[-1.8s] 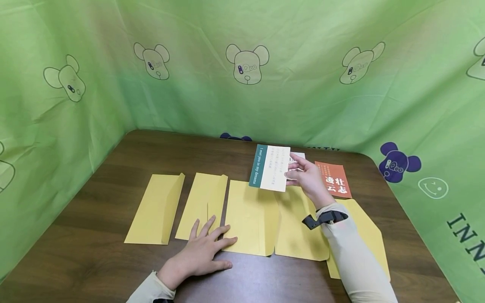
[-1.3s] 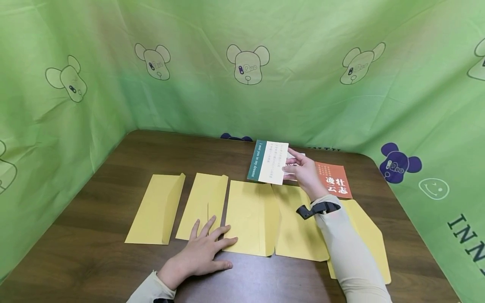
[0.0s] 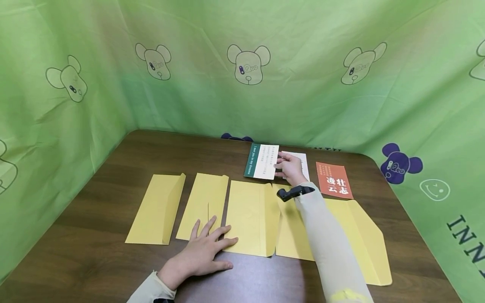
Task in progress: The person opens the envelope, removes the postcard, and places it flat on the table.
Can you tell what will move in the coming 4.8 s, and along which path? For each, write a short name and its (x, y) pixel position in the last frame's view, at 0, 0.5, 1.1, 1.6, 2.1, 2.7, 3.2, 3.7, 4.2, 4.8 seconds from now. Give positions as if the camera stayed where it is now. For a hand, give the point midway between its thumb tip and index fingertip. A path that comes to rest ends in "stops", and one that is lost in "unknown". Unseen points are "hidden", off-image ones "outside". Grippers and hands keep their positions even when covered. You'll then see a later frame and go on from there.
left hand: (248, 252) (248, 252) (248, 252) (248, 252) (248, 252) (239, 239) (218, 226) (210, 221) (208, 224) unknown
right hand: (289, 158) (286, 160) (290, 160) (291, 158) (292, 155) (286, 161) (275, 173) (264, 188) (253, 205) (245, 214)

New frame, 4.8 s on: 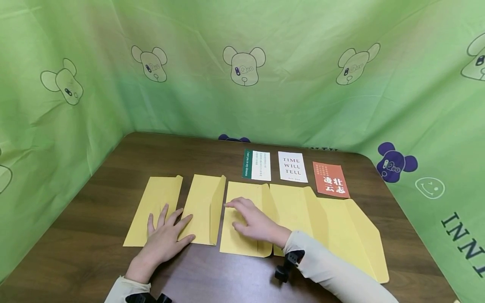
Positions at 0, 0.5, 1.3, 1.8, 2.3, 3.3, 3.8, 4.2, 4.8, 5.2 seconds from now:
right hand: (242, 214) (229, 226) (230, 231) (237, 232) (242, 232) (243, 235) (242, 236) (233, 238) stops

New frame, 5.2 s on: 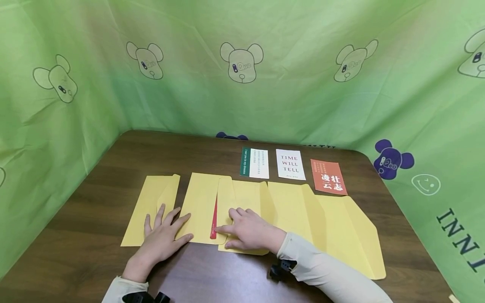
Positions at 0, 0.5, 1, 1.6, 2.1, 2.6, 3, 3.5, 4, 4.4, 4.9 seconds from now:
right hand: (232, 239) (230, 239) (229, 240) (233, 240) (235, 239) (236, 230) (237, 230) (234, 228) (234, 225) (233, 225) (234, 213)

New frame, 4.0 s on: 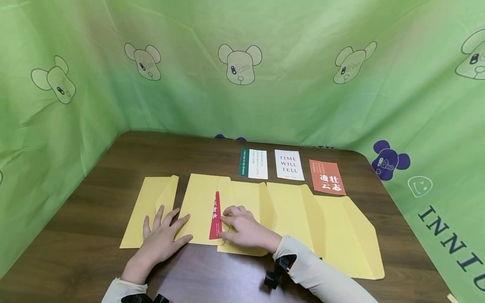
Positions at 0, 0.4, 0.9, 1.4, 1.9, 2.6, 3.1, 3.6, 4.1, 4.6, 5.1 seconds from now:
right hand: (233, 226) (232, 226) (233, 214) (240, 207) (236, 203) (240, 199) (239, 205) (234, 213) (233, 217) stops

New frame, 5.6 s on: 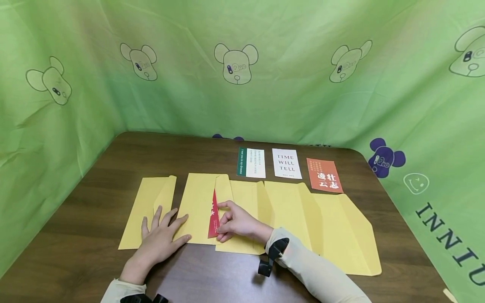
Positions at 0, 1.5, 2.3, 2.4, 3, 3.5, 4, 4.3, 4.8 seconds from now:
crimson postcard with white characters: (214, 215) (220, 216) (226, 218) (226, 218) (233, 216) (238, 212) (239, 210) (237, 205) (234, 192)
right hand: (229, 218) (243, 215) (249, 212) (250, 211) (258, 208) (266, 206) (269, 204) (267, 199) (264, 190)

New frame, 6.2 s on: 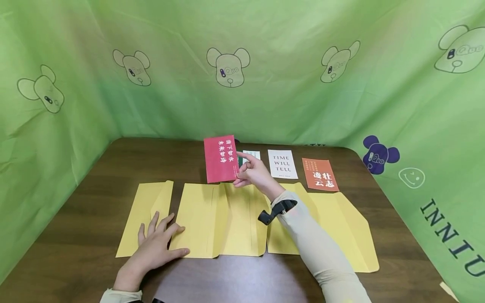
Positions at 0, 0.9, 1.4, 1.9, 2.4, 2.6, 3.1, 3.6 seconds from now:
crimson postcard with white characters: (221, 159) (216, 154) (214, 158) (213, 164) stops
right hand: (249, 162) (242, 158) (240, 163) (237, 167) stops

